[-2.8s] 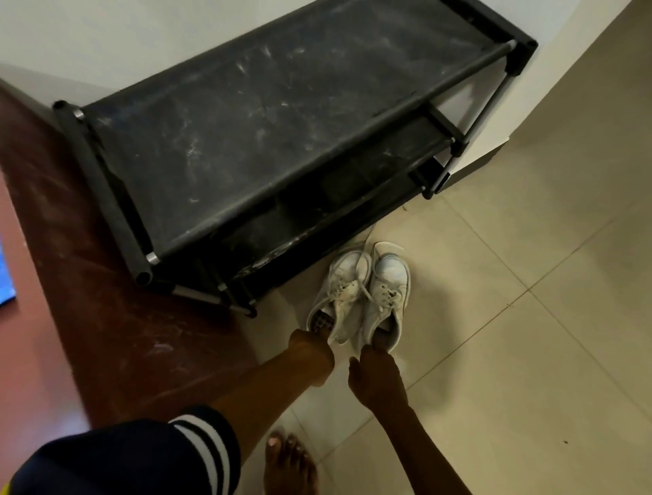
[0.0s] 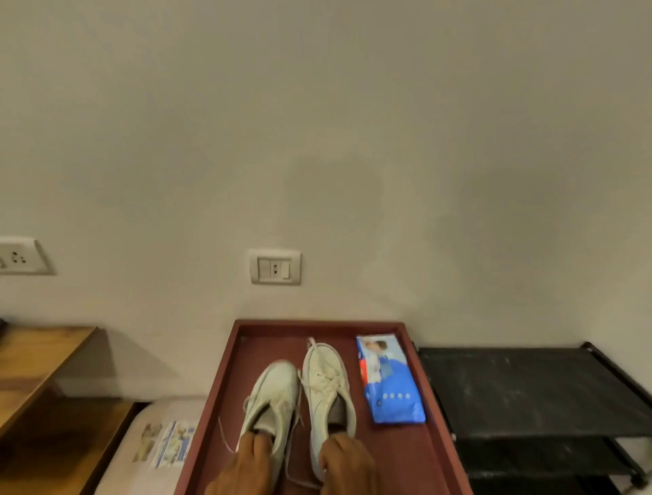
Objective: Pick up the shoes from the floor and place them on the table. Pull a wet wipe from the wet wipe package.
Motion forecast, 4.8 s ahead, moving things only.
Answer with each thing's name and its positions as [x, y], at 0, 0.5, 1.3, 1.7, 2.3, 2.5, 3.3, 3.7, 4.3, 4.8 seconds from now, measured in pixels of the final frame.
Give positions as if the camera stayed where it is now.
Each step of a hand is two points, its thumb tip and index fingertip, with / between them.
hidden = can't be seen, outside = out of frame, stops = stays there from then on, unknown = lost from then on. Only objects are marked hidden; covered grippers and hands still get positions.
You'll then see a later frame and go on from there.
white sneaker: hidden [266, 411] [265, 387] [273, 380] [264, 383] stops
white sneaker with pink trim: hidden [317, 412] [321, 418] [288, 458] [291, 458] [286, 457] [288, 474] [300, 460] [306, 446] [305, 445]

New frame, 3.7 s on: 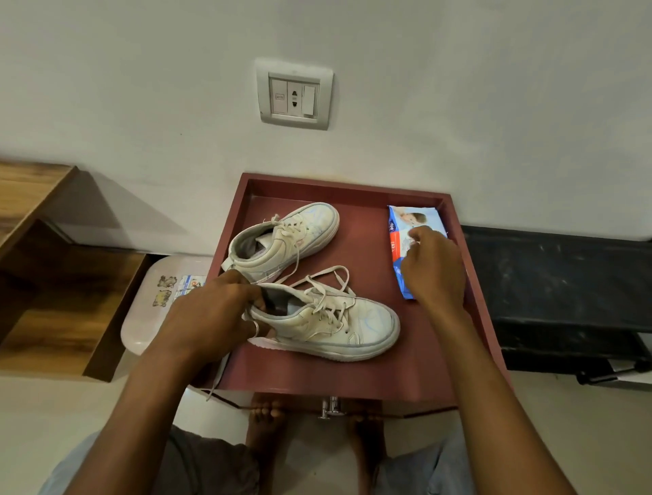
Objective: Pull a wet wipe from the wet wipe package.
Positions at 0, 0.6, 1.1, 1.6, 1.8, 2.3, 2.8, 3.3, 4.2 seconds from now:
white sneaker with pink trim: [324, 322] [331, 310] stops
left hand: [271, 328]/[266, 306] [291, 329]/[272, 309] [288, 330]/[272, 308] stops
right hand: [412, 244]/[415, 229] [420, 247]/[426, 245] [421, 247]/[428, 250] [430, 243]/[425, 245] [425, 242]/[430, 255] [428, 251]/[431, 254] [431, 248]/[427, 245] [443, 242]/[431, 243] [431, 234]/[436, 231]

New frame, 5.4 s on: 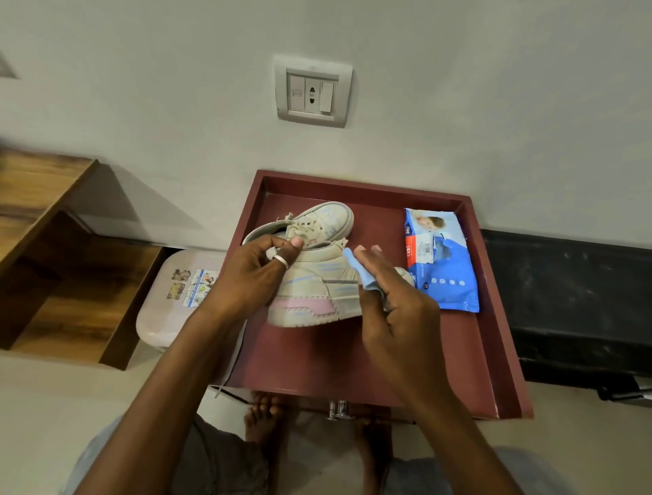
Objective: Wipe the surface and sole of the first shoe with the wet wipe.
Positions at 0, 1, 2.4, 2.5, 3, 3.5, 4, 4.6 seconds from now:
light blue wet wipe: [360, 268] [309, 272] [373, 244] [368, 239] [330, 256] [320, 256] [277, 278] [337, 250]
left hand: [301, 235]/[306, 253] [305, 231]/[294, 262] [297, 241]/[294, 264] [296, 240]/[293, 266] [289, 233]/[295, 259] [294, 239]/[292, 267] stops
right hand: [367, 282]/[359, 245] [318, 288]/[310, 248] [390, 249]/[382, 226] [383, 248]/[377, 224] [341, 278]/[330, 249] [322, 288]/[311, 258] [287, 320]/[267, 289] [349, 266]/[339, 239]

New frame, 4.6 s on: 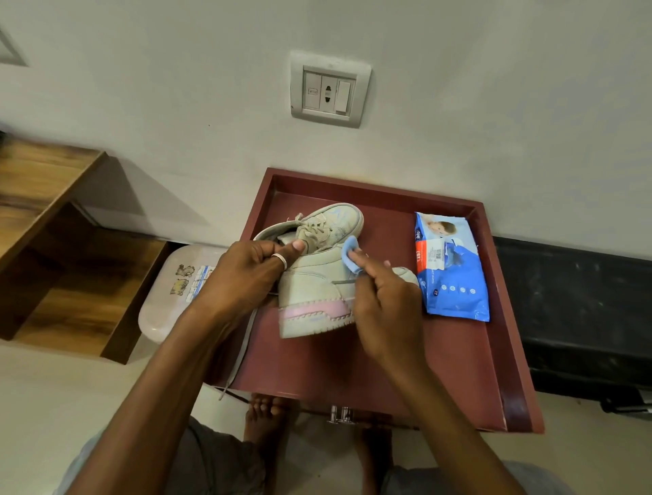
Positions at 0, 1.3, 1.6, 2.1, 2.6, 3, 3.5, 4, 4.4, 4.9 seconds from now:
white sneaker with pink trim: [334, 292] [330, 291] [342, 286] [319, 301] [321, 305] [318, 308] [332, 295] [338, 287] stops
light blue wet wipe: [350, 255] [349, 260] [287, 280] [326, 272] [343, 274] [333, 285] [290, 307] [306, 293] [287, 298] [264, 310]
left hand: [311, 238]/[301, 272] [305, 246]/[297, 274] [305, 244]/[294, 271] [291, 251]/[281, 281] [297, 279]/[287, 295] [293, 284]/[279, 302] [302, 276]/[283, 296] [308, 264]/[290, 290] [306, 268]/[298, 283] [312, 274]/[309, 280]
right hand: [363, 272]/[353, 244] [364, 280]/[354, 260] [294, 313]/[282, 286] [335, 298]/[331, 270] [357, 295]/[354, 271] [350, 308]/[341, 291] [305, 341]/[296, 307] [312, 327]/[305, 292] [285, 348]/[281, 312] [264, 354]/[261, 320]

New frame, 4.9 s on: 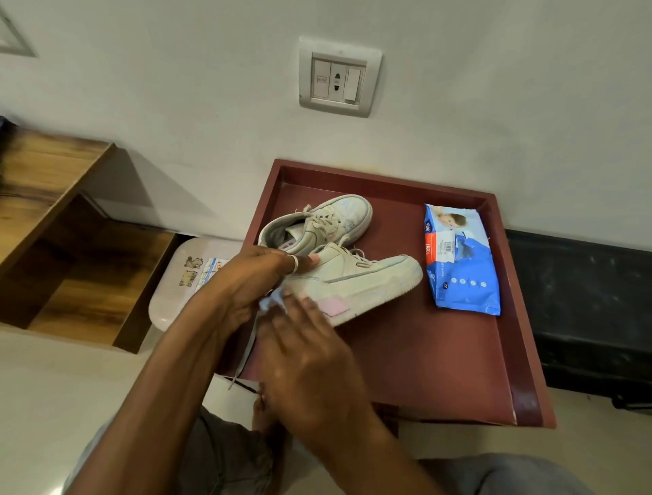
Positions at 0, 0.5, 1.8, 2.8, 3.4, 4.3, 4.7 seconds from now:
white sneaker with pink trim: [344, 282] [333, 281] [322, 295] [321, 295] [317, 303] [325, 320] [322, 319]
light blue wet wipe: [273, 300] [373, 269] [305, 297] [308, 304] [350, 284] [383, 293] [374, 297]
left hand: [321, 265]/[317, 271] [316, 260]/[302, 279] [276, 287]/[289, 284] [277, 283]/[292, 281] [288, 274]/[289, 283] [323, 311]/[302, 315] [321, 293]/[302, 298]
right hand: [272, 344]/[270, 310] [392, 289]/[380, 261] [306, 339]/[302, 304] [313, 344]/[305, 306] [347, 316]/[344, 291] [404, 317]/[386, 287] [387, 337]/[366, 314]

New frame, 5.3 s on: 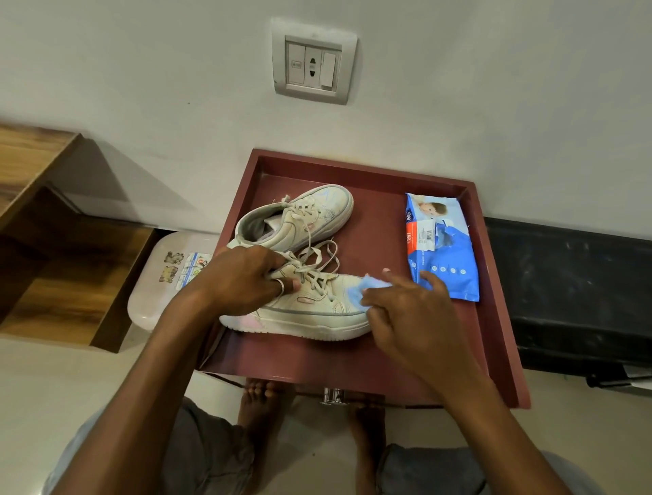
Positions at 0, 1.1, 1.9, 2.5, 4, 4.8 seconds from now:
light blue wet wipe: [366, 291] [354, 281] [354, 286] [377, 290] [383, 273] [368, 273]
left hand: [301, 280]/[276, 292] [301, 280]/[274, 291] [300, 281]/[279, 293] [300, 281]/[278, 291] [298, 265]/[296, 278] [300, 264]/[299, 275]
right hand: [381, 307]/[365, 303] [365, 313]/[349, 300] [367, 319]/[349, 302] [388, 307]/[372, 301] [388, 287]/[380, 270] [385, 291]/[371, 267]

